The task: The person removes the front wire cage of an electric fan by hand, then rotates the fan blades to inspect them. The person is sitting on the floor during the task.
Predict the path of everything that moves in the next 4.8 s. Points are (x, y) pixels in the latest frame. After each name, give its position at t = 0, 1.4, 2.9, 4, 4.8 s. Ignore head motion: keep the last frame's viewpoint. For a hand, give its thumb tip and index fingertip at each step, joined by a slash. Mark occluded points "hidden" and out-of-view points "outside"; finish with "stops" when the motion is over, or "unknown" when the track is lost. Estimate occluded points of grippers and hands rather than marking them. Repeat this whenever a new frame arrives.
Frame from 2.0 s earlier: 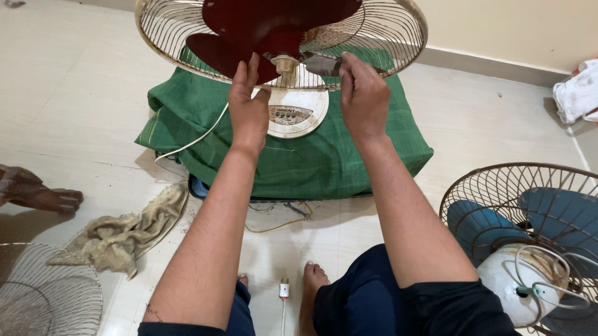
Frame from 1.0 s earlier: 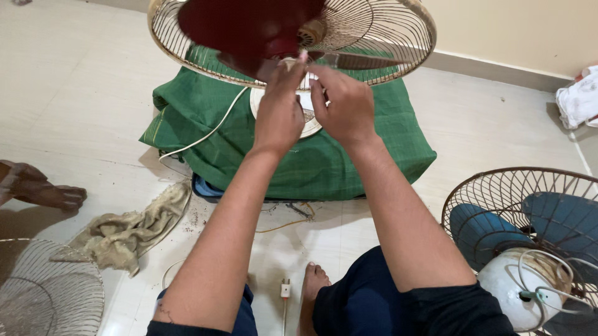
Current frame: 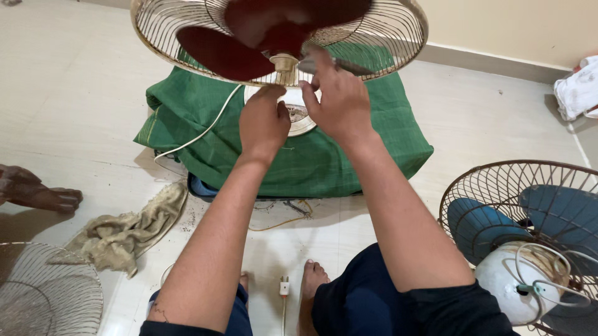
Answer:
left hand: (281, 104)/(284, 90) (268, 96)/(243, 69) (271, 106)/(276, 92) (274, 79)/(247, 58) (266, 90)/(264, 101)
right hand: (304, 92)/(312, 56) (291, 88)/(286, 32) (291, 115)/(292, 71) (297, 95)/(349, 47) (320, 101)/(355, 48)

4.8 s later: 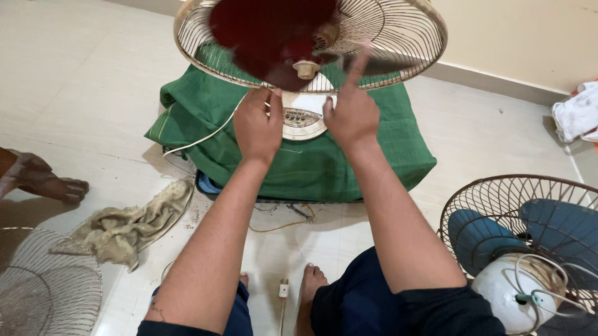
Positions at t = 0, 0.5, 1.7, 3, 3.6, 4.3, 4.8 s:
left hand: (279, 93)/(276, 103) (276, 102)/(262, 90) (286, 145)/(236, 87) (284, 135)/(230, 77) (293, 132)/(239, 76) (293, 123)/(219, 76) (300, 137)/(235, 81)
right hand: (330, 106)/(368, 55) (294, 120)/(291, 81) (268, 116)/(317, 83) (266, 121)/(313, 75) (294, 95)/(301, 42) (266, 136)/(274, 92) (273, 123)/(310, 73)

